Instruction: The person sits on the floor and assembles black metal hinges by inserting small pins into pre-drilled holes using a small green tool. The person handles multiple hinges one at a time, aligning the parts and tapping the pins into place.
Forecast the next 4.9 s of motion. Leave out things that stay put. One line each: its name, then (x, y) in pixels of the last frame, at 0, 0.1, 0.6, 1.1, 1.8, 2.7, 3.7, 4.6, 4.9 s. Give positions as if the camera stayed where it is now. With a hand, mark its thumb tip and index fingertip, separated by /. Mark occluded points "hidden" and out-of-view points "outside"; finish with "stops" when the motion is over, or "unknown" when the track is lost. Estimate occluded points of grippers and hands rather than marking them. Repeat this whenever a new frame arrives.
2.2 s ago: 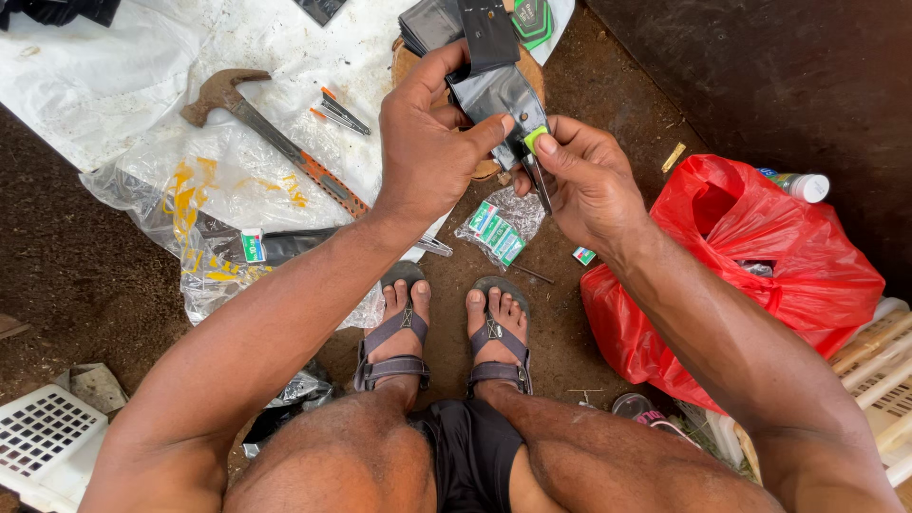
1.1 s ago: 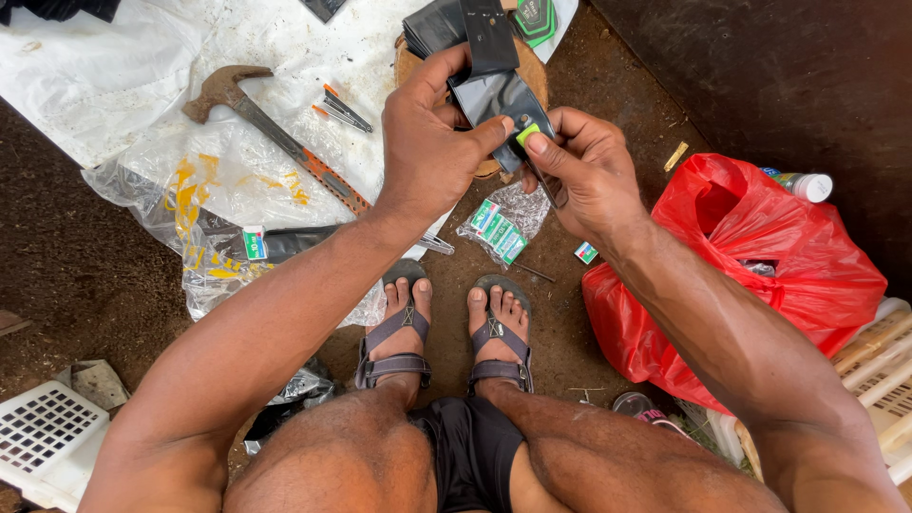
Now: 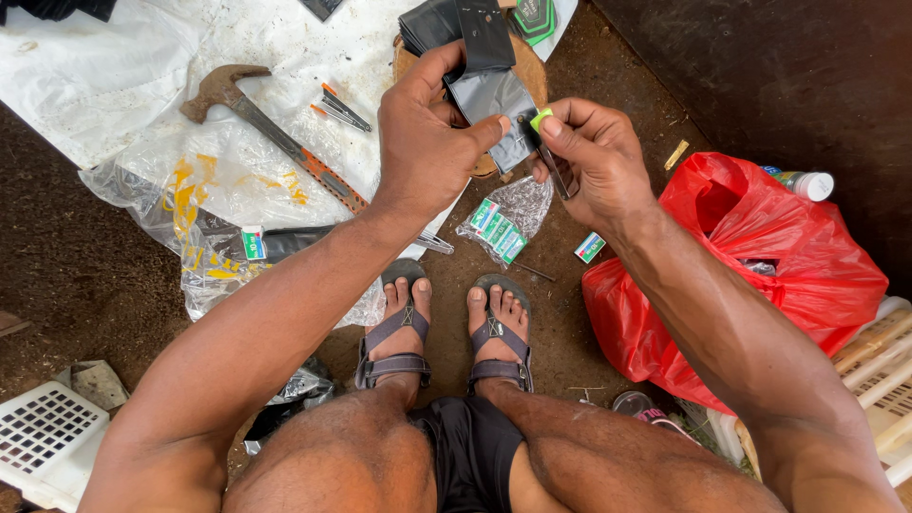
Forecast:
stack of black plastic polybags: (480, 71) (479, 69) (480, 69) (485, 72) (510, 99) (494, 92) (595, 119) (578, 85) (541, 76)
small green-tipped metal stapler: (549, 150) (549, 150) (528, 170) (523, 165) (611, 129) (592, 152) (797, 362) hidden hidden
left hand: (505, 117)/(484, 44) (505, 113)/(482, 39) (511, 108)/(484, 34) (511, 111)/(488, 43) (500, 110)/(512, 112) (491, 100)/(499, 98) (591, 108)/(597, 111) (576, 68)/(585, 72) (529, 52)/(540, 52)
right hand: (548, 122)/(534, 124) (559, 126)/(536, 124) (532, 147)/(509, 141) (517, 144)/(506, 135) (557, 123)/(561, 90) (543, 141)/(555, 147) (789, 340)/(803, 324) (672, 338)/(686, 324) (695, 332)/(710, 319)

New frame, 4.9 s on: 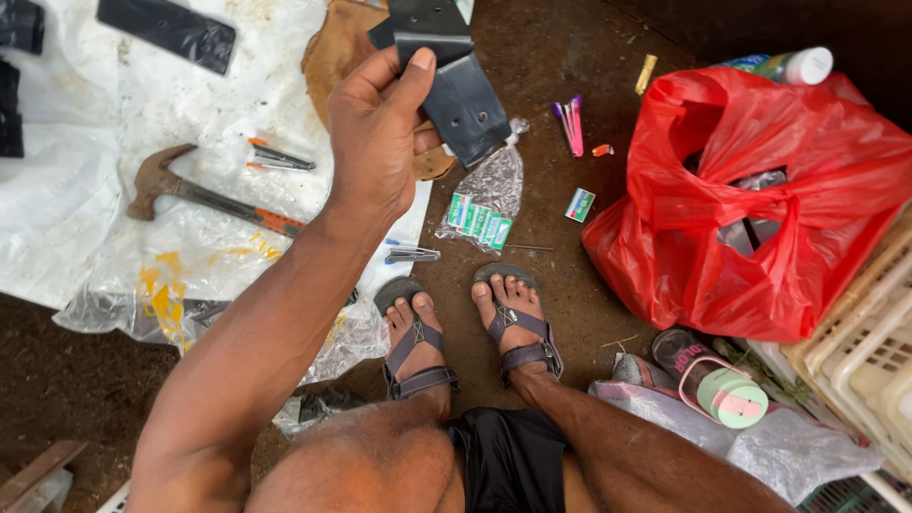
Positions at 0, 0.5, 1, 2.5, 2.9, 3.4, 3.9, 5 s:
stack of black plastic polybags: (447, 71) (431, 70) (434, 85) (440, 91) (442, 89) stops
small green-tipped metal stapler: hidden hidden (514, 200) (504, 180) (510, 178) (508, 174) (528, 162) (521, 178)
left hand: (424, 53)/(439, 45) (448, 101)/(425, 41) (461, 126)/(432, 61) (474, 139)/(445, 71) (476, 140)/(441, 64) (476, 138)/(440, 58) (475, 143)/(438, 62) (469, 130)/(437, 58)
right hand: (717, 264)/(731, 244) (803, 212)/(813, 187) (532, 191)/(504, 175) (511, 160)/(490, 145) (518, 156)/(495, 144) (515, 151)/(497, 146) (539, 135)/(509, 130) (531, 154)/(500, 140)

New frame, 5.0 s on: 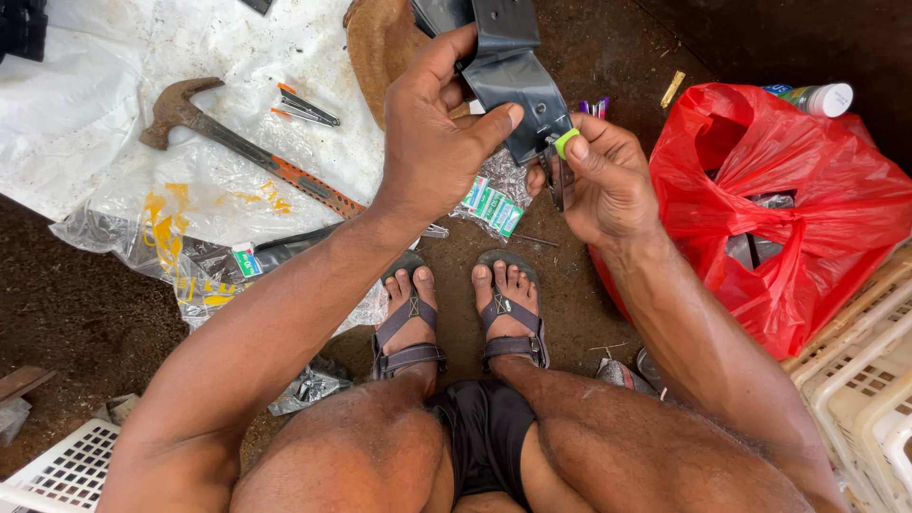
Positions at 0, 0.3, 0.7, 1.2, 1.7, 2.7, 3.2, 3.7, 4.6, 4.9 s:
stack of black plastic polybags: (503, 60) (506, 63) (509, 62) (529, 65) (507, 89) (499, 75) (510, 84) stops
small green-tipped metal stapler: (559, 165) (541, 172) (538, 169) (655, 118) (602, 142) (550, 186) (553, 178) (550, 172) (571, 162) (567, 156)
left hand: (516, 109)/(497, 31) (520, 111)/(502, 32) (521, 113)/(503, 37) (513, 107)/(522, 89) (492, 84)/(504, 86) (515, 116)/(497, 49) (526, 124)/(508, 63) (525, 124)/(511, 62) (523, 128)/(511, 67) (524, 129)/(512, 71)
right hand: (574, 141)/(542, 125) (550, 152)/(527, 134) (537, 149)/(526, 136) (588, 118)/(594, 80) (549, 142)/(555, 143) (574, 159)/(543, 157) (570, 147)/(533, 145) (563, 143)/(539, 147) (590, 129)/(557, 132) (578, 124)/(560, 134)

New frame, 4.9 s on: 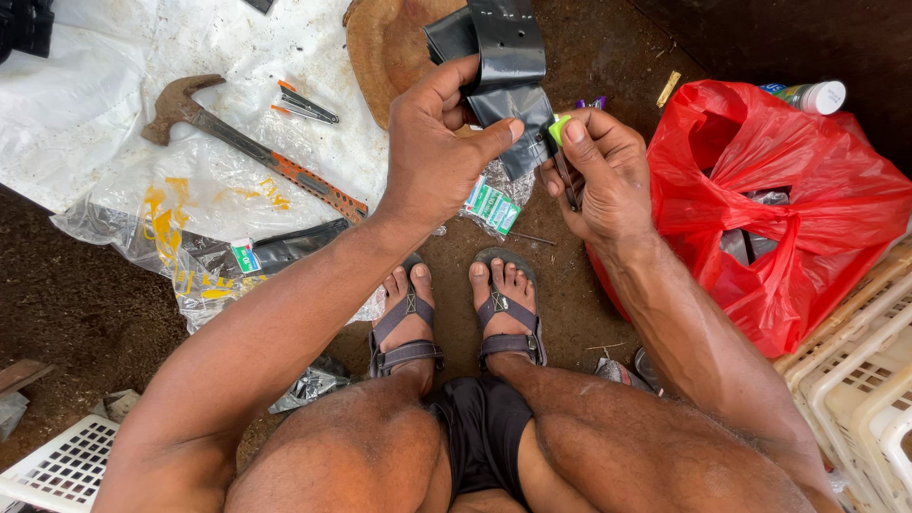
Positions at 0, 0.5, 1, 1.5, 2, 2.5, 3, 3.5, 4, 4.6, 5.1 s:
stack of black plastic polybags: (504, 83) (498, 74) (504, 81) (502, 82) (502, 90) (502, 89) (481, 68) (498, 78) stops
small green-tipped metal stapler: (561, 154) (543, 174) (533, 176) (562, 155) (589, 145) (622, 134) (554, 170) (544, 175) (544, 173) (553, 166) (560, 164)
left hand: (518, 126)/(506, 69) (500, 96)/(494, 50) (506, 104)/(500, 58) (491, 136)/(500, 69) (478, 86)/(500, 93) (489, 89)/(499, 84) (495, 107)/(476, 48) (514, 121)/(497, 58) stops
right hand: (572, 123)/(555, 133) (566, 146)/(535, 153) (547, 151)/(521, 154) (571, 162)/(538, 139) (536, 148)/(544, 149) (561, 132)/(568, 138) (577, 151)/(539, 147) (555, 154)/(528, 146) (550, 151)/(528, 147) (562, 144)/(536, 139) (572, 133)/(548, 134)

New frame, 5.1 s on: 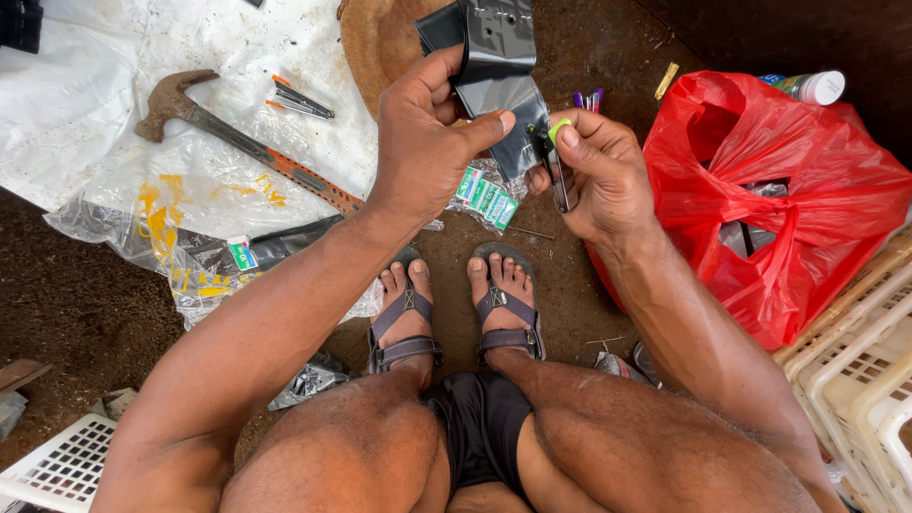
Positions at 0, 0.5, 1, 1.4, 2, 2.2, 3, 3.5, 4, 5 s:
stack of black plastic polybags: (494, 77) (488, 64) (490, 67) (498, 61) outside outside outside outside outside outside
small green-tipped metal stapler: (557, 160) (546, 167) (531, 171) (530, 167) (671, 177) (739, 214) outside outside outside outside
left hand: (508, 118)/(493, 55) (504, 106)/(484, 42) (509, 107)/(492, 47) (515, 109)/(496, 47) (524, 44)/outside (553, 25)/outside (758, 39)/(736, 31) outside outside outside
right hand: (568, 128)/(544, 130) (564, 149)/(530, 137) (538, 153)/(518, 140) (529, 153)/(517, 138) (633, 185)/(616, 181) (677, 222)/(672, 214) outside outside outside outside

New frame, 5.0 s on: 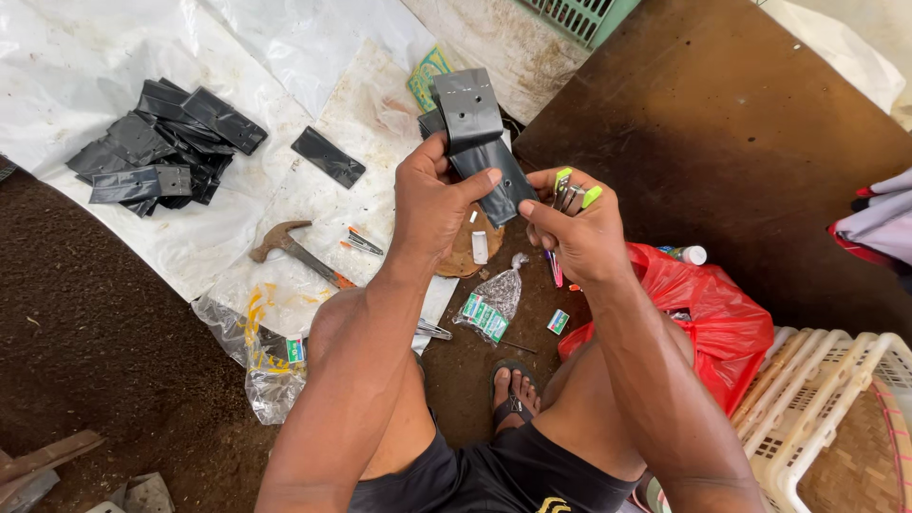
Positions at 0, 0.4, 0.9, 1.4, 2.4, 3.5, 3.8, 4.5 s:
stack of black plastic polybags: (476, 143) (482, 126) (493, 146) (495, 144) (498, 147) (503, 151) stops
small green-tipped metal stapler: (571, 197) (536, 223) (581, 201) (582, 197) (551, 225) (553, 220) (553, 223) (567, 217)
left hand: (496, 173)/(484, 138) (500, 161)/(485, 121) (499, 155)/(493, 143) (516, 167)/(502, 136) (523, 186)/(502, 134) (524, 183)/(506, 141) stops
right hand: (523, 207)/(524, 185) (553, 199)/(527, 200) (532, 200)/(542, 204) (534, 197)/(544, 198) (560, 201)/(538, 203) (555, 194)/(544, 204) (552, 197)/(544, 203) (565, 189)/(555, 195)

